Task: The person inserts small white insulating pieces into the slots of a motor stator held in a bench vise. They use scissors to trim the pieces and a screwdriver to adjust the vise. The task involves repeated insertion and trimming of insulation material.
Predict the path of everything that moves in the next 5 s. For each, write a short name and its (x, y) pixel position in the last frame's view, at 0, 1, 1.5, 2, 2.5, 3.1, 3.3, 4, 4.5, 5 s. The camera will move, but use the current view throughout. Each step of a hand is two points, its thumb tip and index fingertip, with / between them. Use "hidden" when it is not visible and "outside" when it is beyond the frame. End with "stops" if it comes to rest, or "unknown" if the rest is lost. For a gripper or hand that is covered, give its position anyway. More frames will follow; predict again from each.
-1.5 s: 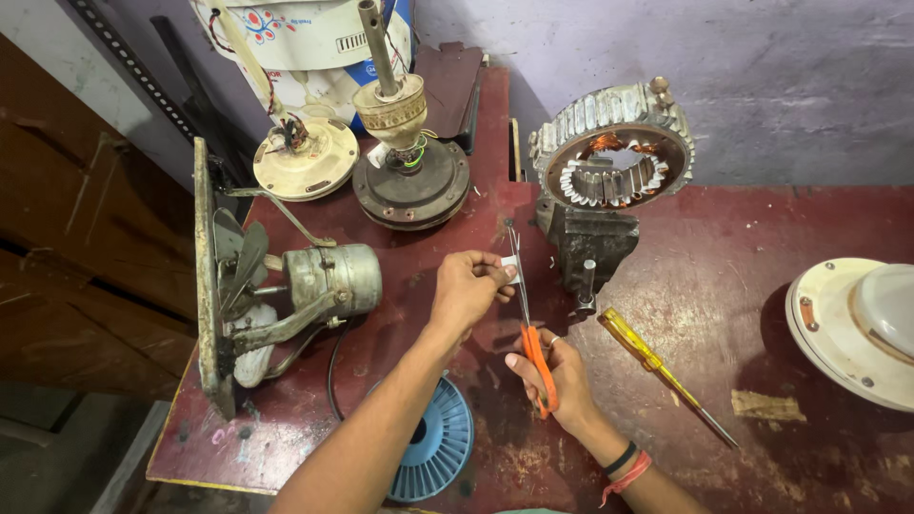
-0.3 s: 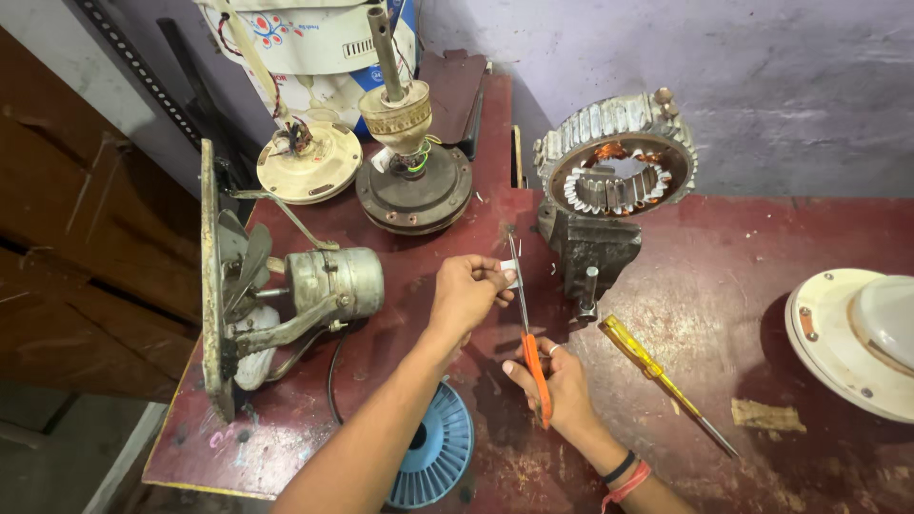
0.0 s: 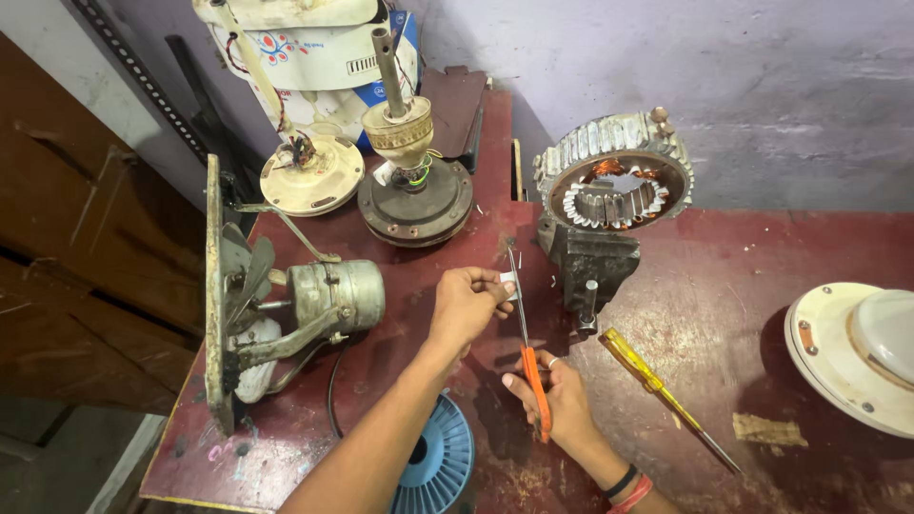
orange-handled scissors: (527, 353) (529, 351) (528, 351) (533, 347) (518, 363) (522, 377) (533, 386) stops
small white insulating piece: (508, 284) (514, 294) (514, 294) (514, 290) (520, 282) (531, 295) (541, 301) (565, 311) stops
left hand: (511, 285)/(508, 285) (515, 295)/(514, 295) (516, 297)/(515, 295) (510, 278)/(514, 285) (512, 275)/(519, 276) (526, 290)/(524, 284) (535, 298)/(540, 278) (557, 317)/(560, 301) (559, 309)/(565, 305) (564, 315)/(571, 314)
right hand: (507, 379)/(518, 372) (508, 376)/(518, 371) (507, 376)/(518, 371) (509, 365)/(521, 358) (527, 402)/(535, 367) (529, 390)/(548, 385) (545, 337)/(562, 309) (573, 318)/(569, 305) (574, 316)/(571, 302) (579, 313)/(576, 304)

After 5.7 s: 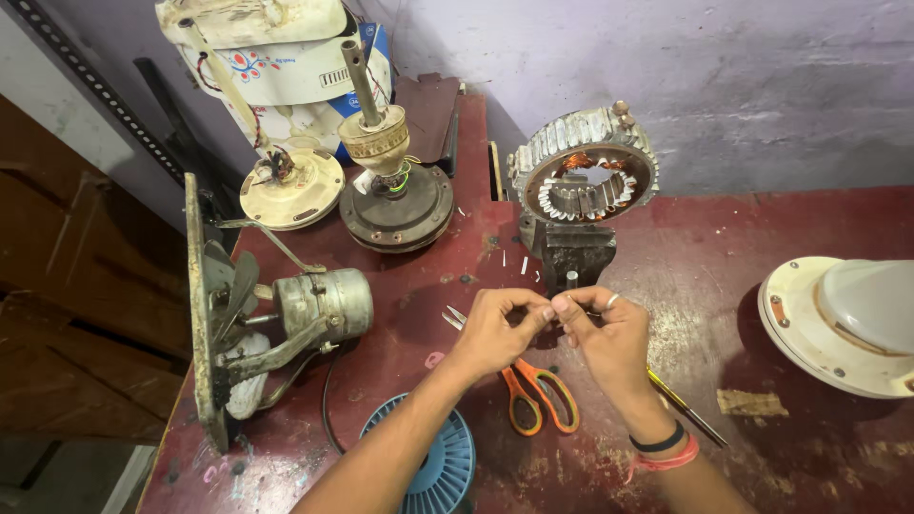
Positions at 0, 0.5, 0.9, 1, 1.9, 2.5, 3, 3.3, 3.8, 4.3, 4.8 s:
small white insulating piece: (554, 301) (556, 291) (562, 291) (565, 293) (564, 288) (562, 297) (571, 307) (573, 298) (569, 310) (638, 307) (623, 304)
left hand: (551, 308)/(551, 313) (546, 298)/(553, 314) (550, 297)/(556, 319) (552, 300)/(558, 317) (550, 301)/(558, 308) (556, 306)/(560, 309) (567, 320)/(568, 324) (558, 310)/(555, 326) (563, 309)/(563, 326) (570, 319)/(569, 309) (560, 320)/(560, 310)
right hand: (560, 299)/(557, 303) (554, 297)/(553, 292) (564, 299)/(562, 294) (568, 300)/(566, 295) (559, 296)/(560, 289) (564, 294)/(563, 297) (588, 284)/(575, 316) (561, 300)/(560, 302) (579, 301)/(562, 305) (644, 307)/(640, 305) (666, 313)/(671, 292)

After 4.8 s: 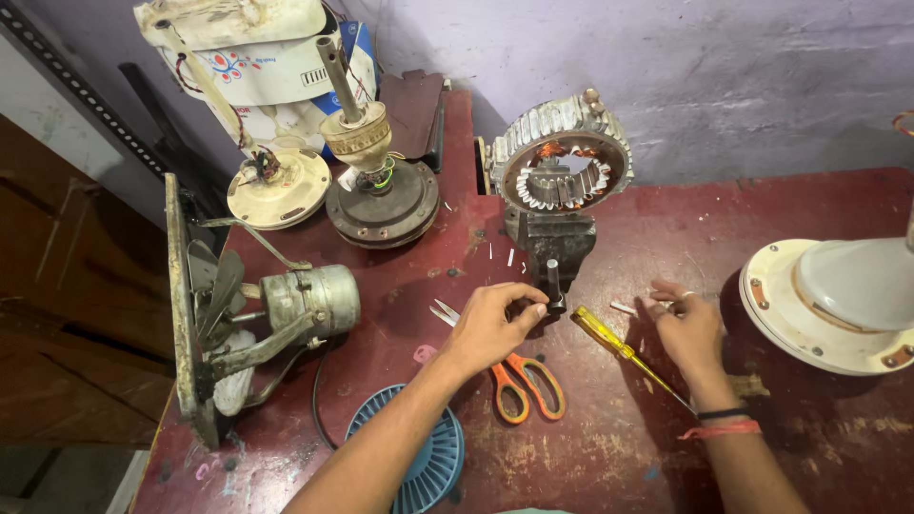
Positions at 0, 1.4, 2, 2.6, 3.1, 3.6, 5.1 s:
thin piece of wire: hidden hidden hidden hidden (579, 218) (576, 177) (554, 208)
left hand: (542, 308)/(543, 299) (583, 256)/(598, 213) (570, 254)/(586, 218) (583, 241)/(578, 229) (575, 230)/(568, 226) (456, 176)/(466, 173) (504, 143)/(531, 140)
right hand: (651, 302)/(655, 281) (598, 252)/(608, 246) (604, 266)/(607, 262) (596, 226)/(589, 235) (595, 224)/(596, 216) (579, 181)/(583, 171) (549, 222)/(561, 204)

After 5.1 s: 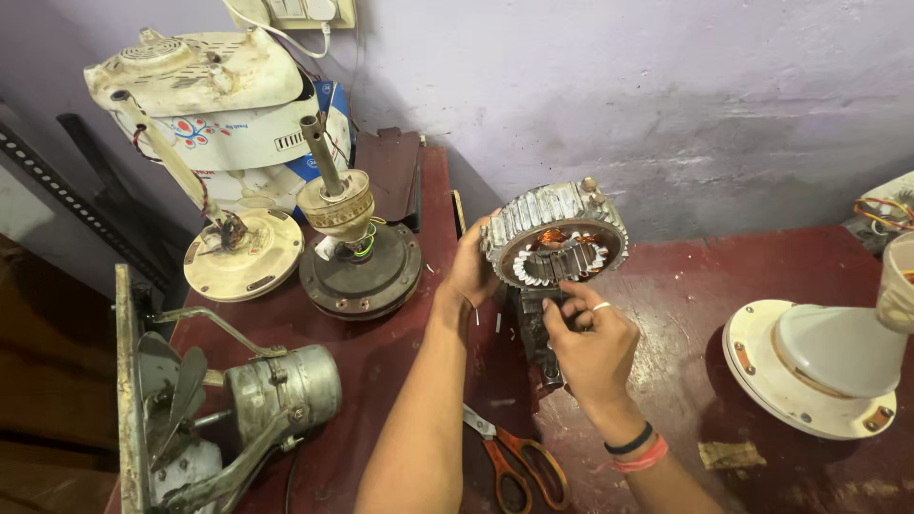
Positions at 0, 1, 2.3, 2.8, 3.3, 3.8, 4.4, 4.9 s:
thin piece of wire: (553, 288) (557, 287) (549, 289) (547, 291) (547, 285) (549, 291) (551, 302) (566, 303)
right hand: (549, 303)/(560, 285) (565, 287)/(570, 284) (553, 295)/(558, 286) (553, 294)/(554, 290) (556, 288)/(561, 283) (555, 291)/(563, 293) (557, 305)/(564, 311) (584, 297)/(607, 296)

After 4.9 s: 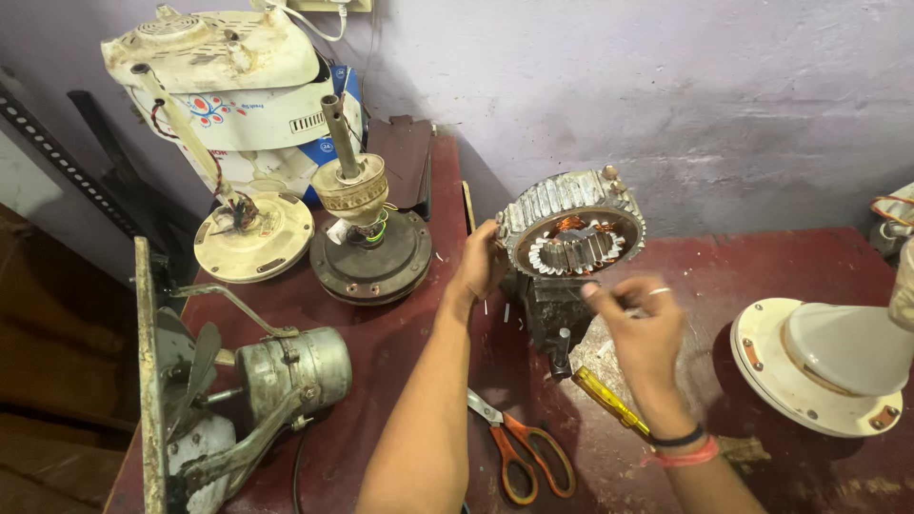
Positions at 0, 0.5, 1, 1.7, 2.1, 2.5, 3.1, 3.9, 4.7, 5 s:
left hand: (499, 220)/(528, 220) (497, 224)/(522, 224) (496, 226)/(522, 224) (495, 224)/(521, 224) (491, 225)/(516, 225) (494, 225)/(520, 224) (495, 223)/(520, 221) (488, 211)/(522, 214) (433, 185)/(474, 183) (487, 233)/(466, 183)
right hand: (590, 287)/(612, 287) (573, 280)/(583, 233) (572, 282)/(573, 239) (582, 283)/(581, 239) (604, 270)/(615, 229) (568, 301)/(574, 300) (576, 342)/(575, 341) (573, 282)/(573, 240) (580, 290)/(578, 237) (619, 277)/(625, 227)

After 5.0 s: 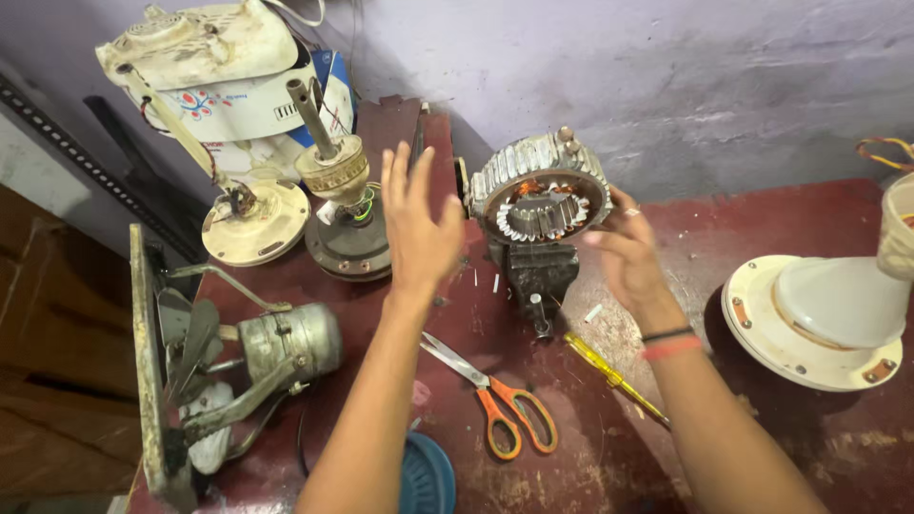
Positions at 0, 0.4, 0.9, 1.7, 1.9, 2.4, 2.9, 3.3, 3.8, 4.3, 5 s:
small white insulating piece: (593, 313) (591, 320) (603, 280) (549, 268) (544, 255) (538, 254) stops
left hand: (450, 200)/(427, 152) (489, 266)/(487, 241) (542, 287)/(532, 261) (525, 279)/(526, 262) (520, 277)/(521, 262) (513, 273)/(516, 263) stops
right hand: (590, 239)/(597, 188) (601, 322)/(586, 309) (610, 281)/(617, 266) (556, 270)/(559, 256) (555, 255)/(556, 244) (550, 256)/(551, 247) (551, 258)/(552, 248) (552, 259)/(552, 249) (550, 258)/(550, 248) (547, 254)/(550, 248) (547, 250)/(555, 249)

